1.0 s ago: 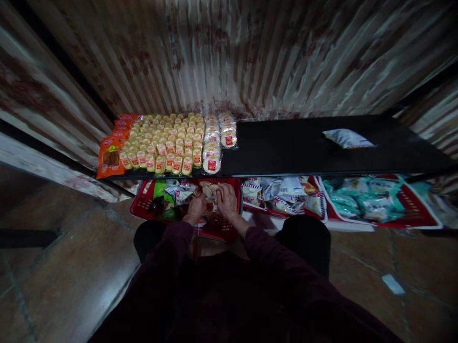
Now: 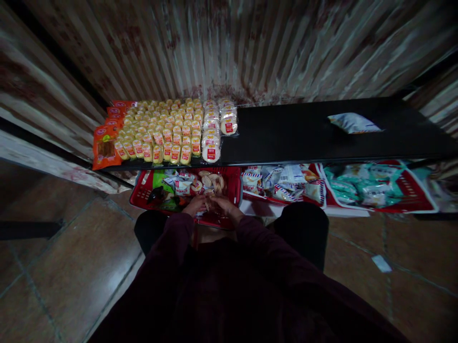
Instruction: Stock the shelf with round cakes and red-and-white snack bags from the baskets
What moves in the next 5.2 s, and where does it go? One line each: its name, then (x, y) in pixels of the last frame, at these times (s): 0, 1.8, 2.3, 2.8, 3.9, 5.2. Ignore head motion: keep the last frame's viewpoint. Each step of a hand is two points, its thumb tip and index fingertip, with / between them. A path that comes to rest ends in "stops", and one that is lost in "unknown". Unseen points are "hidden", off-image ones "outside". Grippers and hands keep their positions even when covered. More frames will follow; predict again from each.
round wrapped cake with red label: (210, 196) (218, 196) (222, 194) (217, 197) (218, 198) (230, 184)

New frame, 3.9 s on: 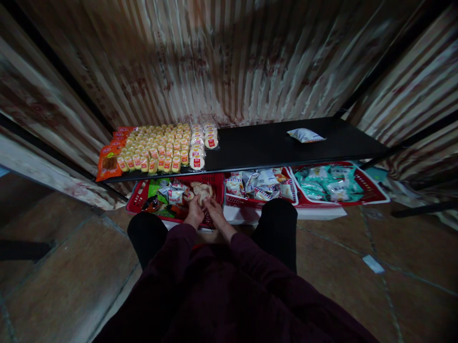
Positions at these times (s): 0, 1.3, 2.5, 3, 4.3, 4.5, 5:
round wrapped cake with red label: (204, 199) (213, 185) (218, 158) (219, 150) (214, 144) stops
right hand: (205, 200)/(204, 199) (220, 186)/(217, 183) (226, 159)/(229, 156) (227, 151)/(228, 150) (220, 148)/(220, 146) stops

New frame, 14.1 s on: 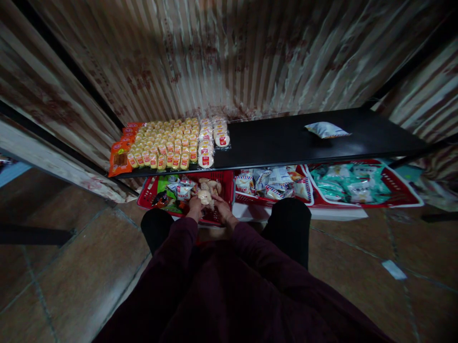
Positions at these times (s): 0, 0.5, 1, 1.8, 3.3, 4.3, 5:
round wrapped cake with red label: (205, 197) (208, 200) (210, 198) (209, 193) (228, 166) (230, 151) (225, 146)
left hand: (204, 199)/(203, 195) (209, 198)/(208, 196) (209, 203)/(209, 199) (206, 199)/(203, 193) (220, 174)/(220, 169) (222, 163)/(226, 156) (224, 158)/(224, 151)

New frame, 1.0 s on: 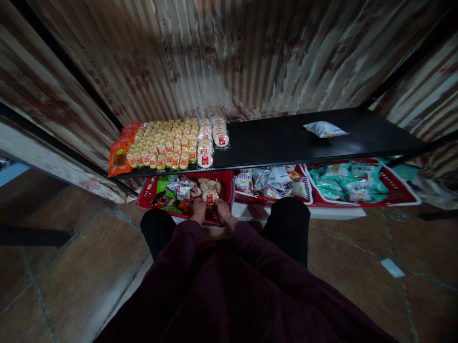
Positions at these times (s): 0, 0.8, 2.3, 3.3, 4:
round wrapped cake with red label: (210, 197) (209, 192) (227, 166) (229, 150) (224, 146)
left hand: (209, 203)/(208, 199) (205, 198)/(202, 193) (220, 174)/(219, 168) (222, 162)/(225, 156) (224, 158)/(223, 151)

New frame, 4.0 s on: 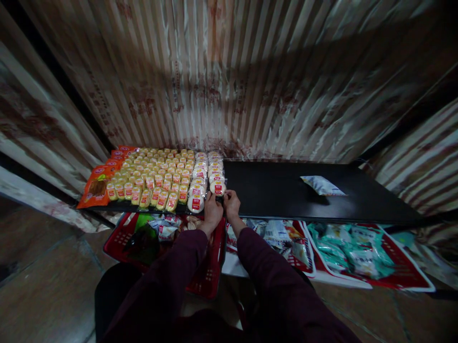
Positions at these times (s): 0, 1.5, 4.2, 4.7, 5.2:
left hand: (215, 203)/(216, 193) (217, 205)/(220, 194) (193, 241)/(192, 240) unknown

